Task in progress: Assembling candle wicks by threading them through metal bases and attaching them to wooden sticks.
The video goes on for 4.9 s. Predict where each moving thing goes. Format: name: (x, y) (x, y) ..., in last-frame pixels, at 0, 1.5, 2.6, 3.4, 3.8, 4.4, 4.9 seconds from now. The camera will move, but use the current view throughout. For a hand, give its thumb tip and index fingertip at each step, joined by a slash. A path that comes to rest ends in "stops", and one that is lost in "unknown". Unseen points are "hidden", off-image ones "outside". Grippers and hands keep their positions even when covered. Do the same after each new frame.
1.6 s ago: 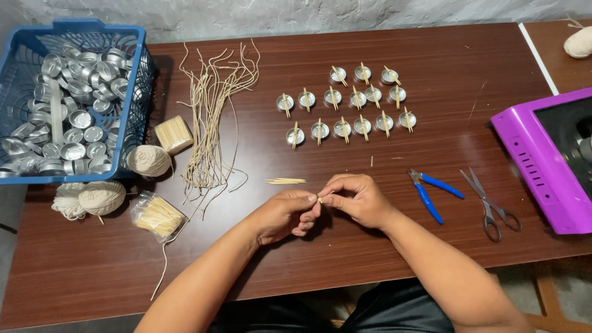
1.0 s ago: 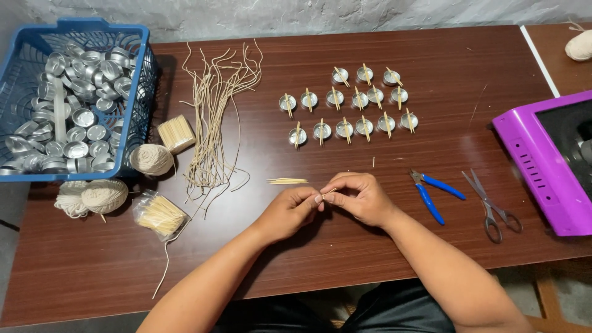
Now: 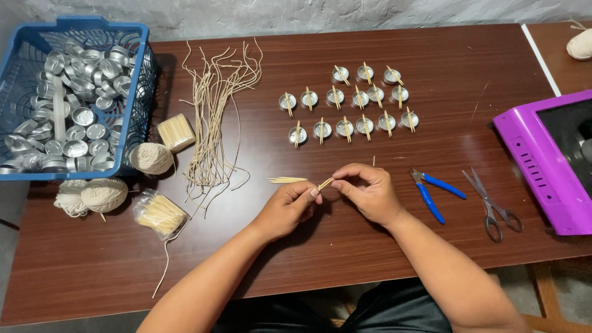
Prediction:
thin copper wire: (473, 117) (473, 117) (473, 117) (474, 117) (459, 150) (436, 196) (465, 192)
right hand: (332, 183)/(333, 175) (329, 194)/(326, 182) (327, 192)/(325, 192) (408, 163)/(408, 159) (387, 158)/(385, 156) (358, 178)/(337, 173) (346, 184)/(327, 169)

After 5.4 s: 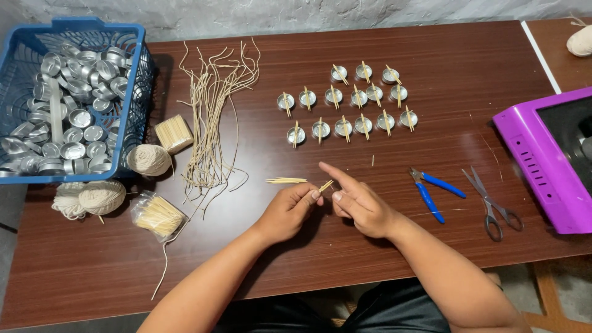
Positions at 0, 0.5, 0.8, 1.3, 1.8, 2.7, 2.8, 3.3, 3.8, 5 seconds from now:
thin copper wire: (498, 166) (496, 165) (440, 228) (431, 220) (431, 223) (432, 230) (431, 231) (436, 237) (426, 213) (433, 218)
left hand: (317, 191)/(322, 205) (316, 188)/(322, 199) (311, 185)/(319, 194) (316, 196)/(319, 199) (317, 193)/(317, 187) (312, 193)/(325, 186) (316, 193)/(324, 188) (312, 185)/(319, 183) (314, 186)/(320, 185) (315, 188)/(321, 188)
right hand: (338, 195)/(320, 169) (344, 181)/(328, 180) (336, 184)/(328, 178) (329, 191)/(323, 187) (326, 187)/(321, 186) (328, 188)/(325, 188) (326, 187)/(322, 187) (326, 188)/(322, 184) (328, 189)/(328, 177) (331, 191)/(331, 185)

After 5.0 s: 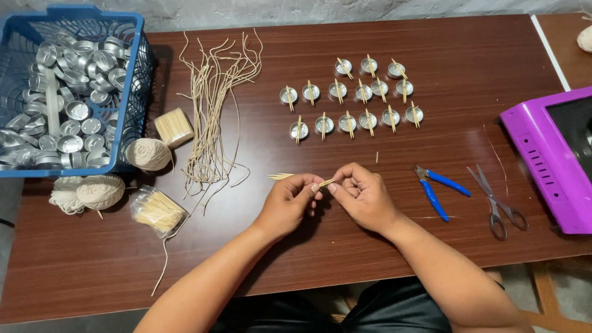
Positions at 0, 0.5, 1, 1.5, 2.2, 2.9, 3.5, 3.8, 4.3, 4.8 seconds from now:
pair of wooden toothpicks with short wick: (323, 184) (324, 184) (330, 187) (334, 182) (323, 181) (319, 178) (328, 200) (329, 202) (322, 185) (327, 211)
thin copper wire: (438, 217) (437, 229) (440, 232) (441, 233) (440, 235) (439, 235) (448, 245) (452, 248) (456, 246) (474, 255)
left hand: (317, 185)/(324, 184) (320, 186)/(326, 184) (324, 188)/(329, 185) (319, 192)/(331, 186) (315, 185)/(322, 179) (310, 179)/(316, 176) (322, 197)/(327, 196) (324, 200)/(327, 201) (316, 184)/(315, 179) (321, 211)/(322, 210)
right hand: (333, 188)/(334, 182) (329, 185)/(327, 186) (331, 191)/(332, 186) (330, 186)/(331, 181) (332, 180)/(323, 173) (335, 180)/(326, 183) (333, 190)/(331, 192) (337, 197)/(337, 200) (325, 192)/(317, 192) (332, 196)/(333, 199)

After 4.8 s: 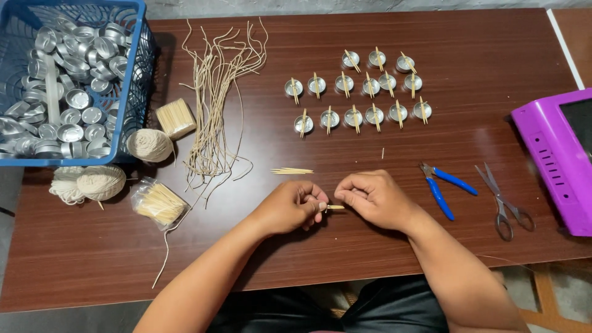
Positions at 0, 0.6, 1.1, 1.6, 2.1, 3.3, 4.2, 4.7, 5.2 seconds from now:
pair of wooden toothpicks with short wick: (330, 207) (323, 184) (324, 191) (329, 200) (321, 181) (327, 209) (325, 185) (326, 189) (332, 197)
thin copper wire: (481, 256) (466, 252) (469, 255) (468, 252) (444, 219) (453, 215) (473, 231) (468, 229) (461, 204)
left hand: (324, 206)/(325, 206) (316, 182)/(319, 187) (316, 191)/(312, 194) (322, 198)/(323, 202) (316, 182)/(318, 182) (321, 207)/(320, 210) (314, 185)/(318, 184) (315, 186)/(321, 189) (321, 193)/(327, 196)
right hand: (337, 192)/(338, 196) (330, 194)/(326, 197) (332, 194)/(332, 198) (334, 189)/(332, 194) (328, 195)/(326, 198) (329, 195)/(330, 198) (357, 172)/(350, 166) (372, 284)/(380, 287) (438, 207)/(453, 174)

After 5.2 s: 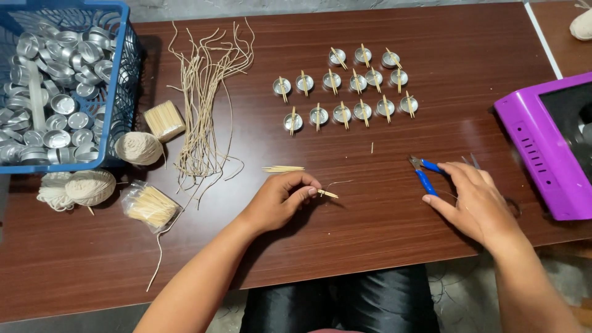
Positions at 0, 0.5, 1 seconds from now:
blue-handled wire cutters: (429, 175) (455, 165) (358, 203)
right hand: (428, 199)/(441, 165) (464, 180)/(447, 150) (368, 211)/(350, 195)

